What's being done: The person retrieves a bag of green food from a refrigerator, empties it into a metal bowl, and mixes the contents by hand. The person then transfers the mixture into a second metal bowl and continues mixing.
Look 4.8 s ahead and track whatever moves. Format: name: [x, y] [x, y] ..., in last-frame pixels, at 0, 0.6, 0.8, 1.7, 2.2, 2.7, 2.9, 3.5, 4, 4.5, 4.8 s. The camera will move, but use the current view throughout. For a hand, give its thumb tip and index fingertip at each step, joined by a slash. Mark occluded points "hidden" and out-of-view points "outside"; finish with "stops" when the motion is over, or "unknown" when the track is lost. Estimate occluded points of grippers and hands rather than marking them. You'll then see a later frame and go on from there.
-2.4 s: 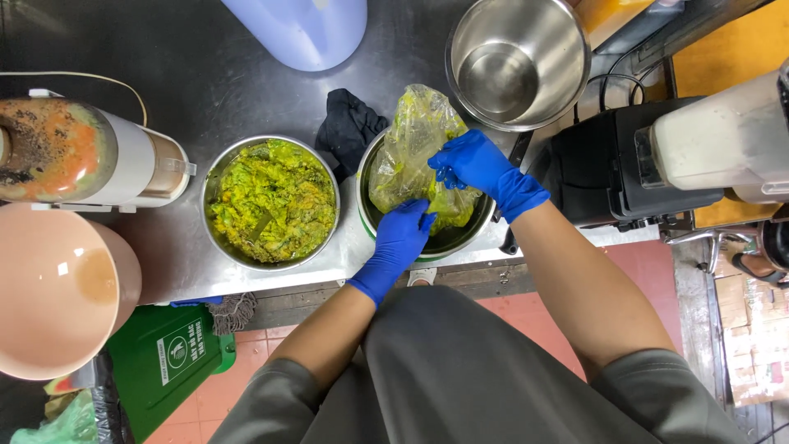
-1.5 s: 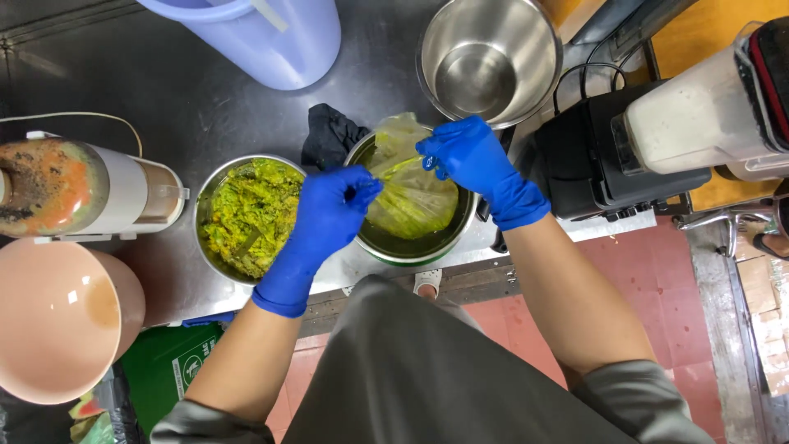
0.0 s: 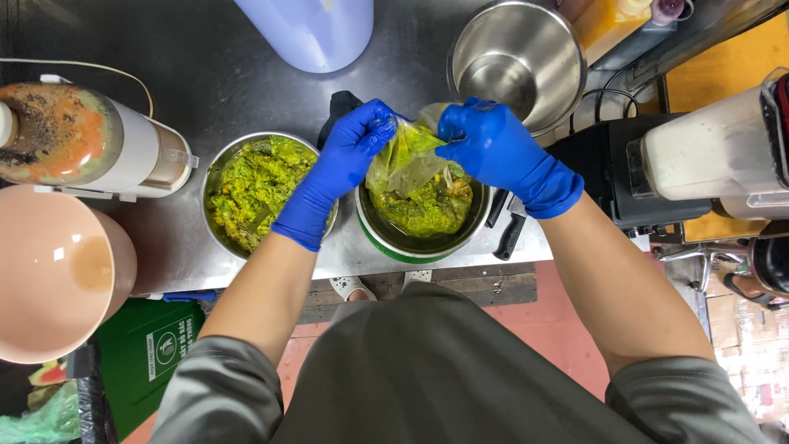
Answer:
clear plastic bag: [407, 154] [428, 127] [429, 136] [437, 138] [440, 147] [463, 126] [456, 139] [466, 141] [467, 122] [467, 117] [435, 131]
left hand: [398, 134]/[398, 125] [431, 160]/[433, 146] [440, 174]/[436, 140] [440, 163]/[443, 154] [443, 155]/[452, 124] [446, 154]/[445, 123] [465, 145]/[473, 118] [470, 154]/[463, 152] [446, 162]/[430, 164] [442, 183]/[432, 160] [462, 173]/[457, 112]
right hand: [442, 155]/[441, 130] [434, 149]/[421, 142] [430, 159]/[423, 150] [430, 145]/[440, 133] [443, 144]/[449, 138] [471, 108]/[485, 111] [458, 128]/[464, 117] [468, 112]/[471, 112] [482, 71]/[499, 82] [479, 66]/[497, 69] [428, 133]/[422, 115]

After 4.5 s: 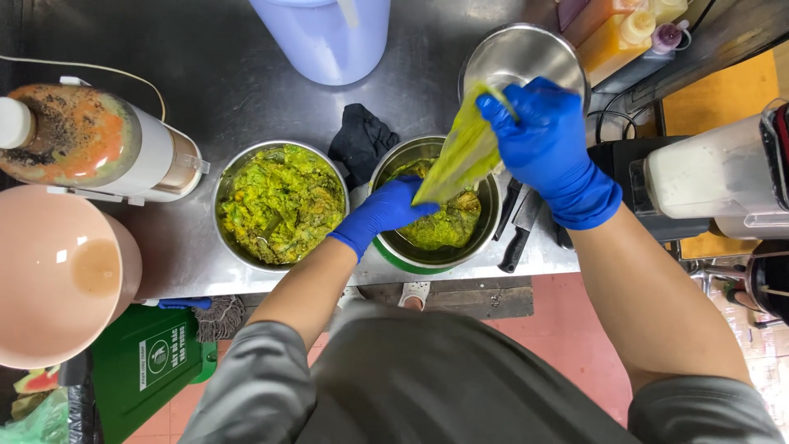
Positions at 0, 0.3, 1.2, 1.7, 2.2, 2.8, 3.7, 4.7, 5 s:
clear plastic bag: [465, 148] [437, 161] [469, 144] [464, 127] [464, 148] [507, 202] [105, 370] [112, 328] [115, 312]
left hand: [438, 208]/[427, 187] [460, 200]/[454, 143] [456, 190]/[454, 170] [443, 207]/[445, 178] [473, 197]/[466, 162] [499, 197]/[510, 174] [78, 425]/[77, 394] [109, 251]/[88, 235] [376, 200]/[375, 177]
right hand: [482, 104]/[497, 108] [432, 163]/[427, 146] [463, 96]/[484, 108] [466, 75]/[497, 92] [477, 117]/[479, 127] [531, 236]/[538, 199] [167, 376]/[143, 345] [448, 197]/[447, 193] [431, 192]/[429, 181]

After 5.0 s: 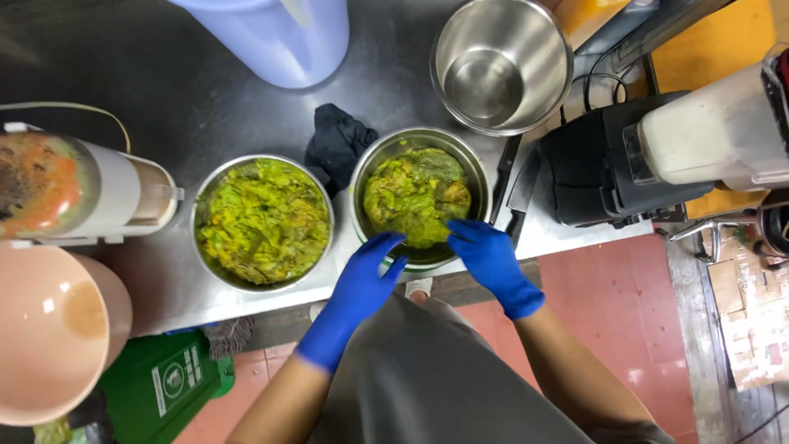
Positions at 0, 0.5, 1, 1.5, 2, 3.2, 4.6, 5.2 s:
mass of green mashed food: [417, 195] [431, 175] [442, 202] [446, 209] [449, 201] [441, 196] [436, 192] [450, 210]
left hand: [399, 259]/[397, 234] [431, 226]/[429, 199] [436, 204]/[406, 198] [438, 204]/[425, 199] [440, 205]/[430, 199] [434, 208]/[433, 201] [426, 201]/[418, 191] [437, 213]/[432, 207]
right hand: [454, 242]/[451, 231] [452, 223]/[438, 205] [462, 204]/[470, 196] [461, 205]/[463, 205] [469, 205]/[475, 192] [465, 190]/[473, 176] [465, 199]/[449, 182] [479, 232]/[464, 203]

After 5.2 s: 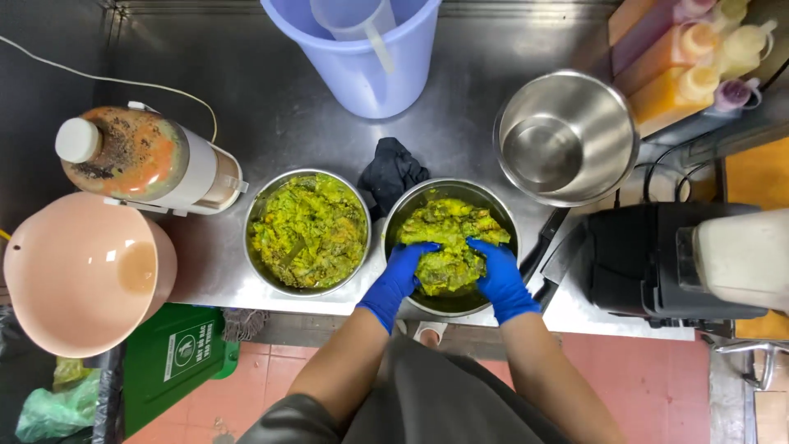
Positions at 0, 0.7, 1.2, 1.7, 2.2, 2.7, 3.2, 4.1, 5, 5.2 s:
mass of green mashed food: [450, 243] [451, 246] [458, 226] [461, 217] [457, 211] [447, 214] [449, 221] [448, 233] [443, 194] [435, 209]
left hand: [435, 244]/[433, 234] [427, 246]/[423, 237] [441, 224]/[434, 206] [444, 215]/[439, 203] [443, 208]/[433, 202] [428, 215]/[417, 193] [432, 223]/[423, 191] [426, 199]/[426, 199] [394, 181]/[413, 195] [416, 184]/[429, 185]
right hand: [474, 272]/[467, 239] [477, 258]/[472, 247] [475, 232]/[483, 205] [477, 229]/[484, 206] [477, 218]/[486, 204] [463, 231]/[471, 197] [468, 226]/[468, 188] [458, 205]/[458, 206] [457, 210]/[472, 165] [446, 239]/[439, 200]

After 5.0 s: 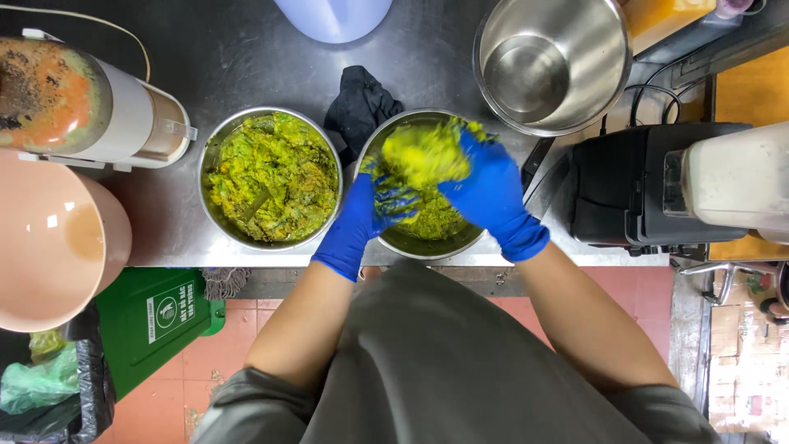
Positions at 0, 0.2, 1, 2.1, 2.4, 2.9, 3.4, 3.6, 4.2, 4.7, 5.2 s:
mass of green mashed food: [427, 170] [420, 186] [433, 200] [434, 164] [438, 180] [446, 165] [417, 166] [413, 170] [411, 174] [415, 172] [406, 158]
left hand: [373, 162]/[393, 174] [396, 162]/[410, 162] [419, 197]/[414, 173] [425, 187]/[413, 130] [438, 187]/[438, 141] [452, 181]/[438, 142] [406, 165]/[392, 133] [400, 161]/[386, 130] [397, 147]/[391, 129] [404, 159]/[400, 136] [408, 151]/[406, 146]
right hand: [444, 186]/[457, 136] [435, 217]/[424, 177] [446, 199]/[437, 183] [455, 183]/[456, 142] [453, 195]/[454, 149] [462, 166]/[455, 140] [436, 171]/[442, 132] [429, 163]/[432, 132] [433, 158]/[438, 116] [424, 165]/[419, 133] [420, 144]/[421, 134]

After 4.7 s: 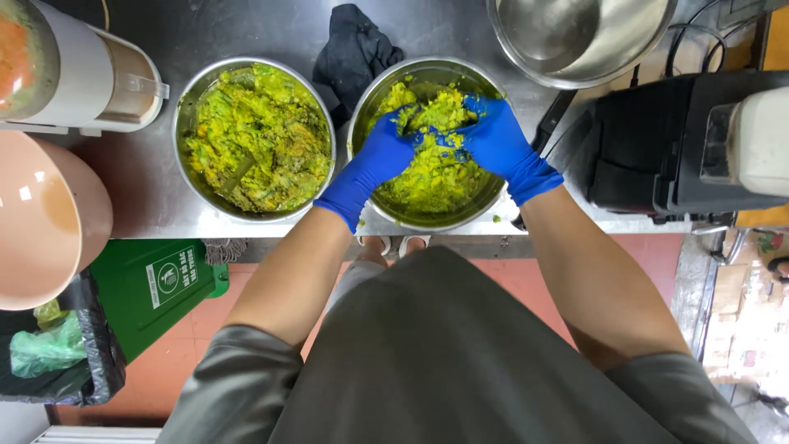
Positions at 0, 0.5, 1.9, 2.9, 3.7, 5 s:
mass of green mashed food: [432, 142] [421, 129] [432, 133] [430, 153] [445, 189] [433, 165]
left hand: [419, 129]/[415, 106] [423, 123]/[420, 118] [411, 129]/[403, 119] [400, 147]/[401, 145] [451, 219]/[436, 178] [439, 169]/[438, 155]
right hand: [443, 132]/[439, 98] [438, 112]/[440, 102] [435, 177]/[438, 138] [446, 190]/[432, 121] [468, 190]/[468, 159] [471, 158]/[468, 148]

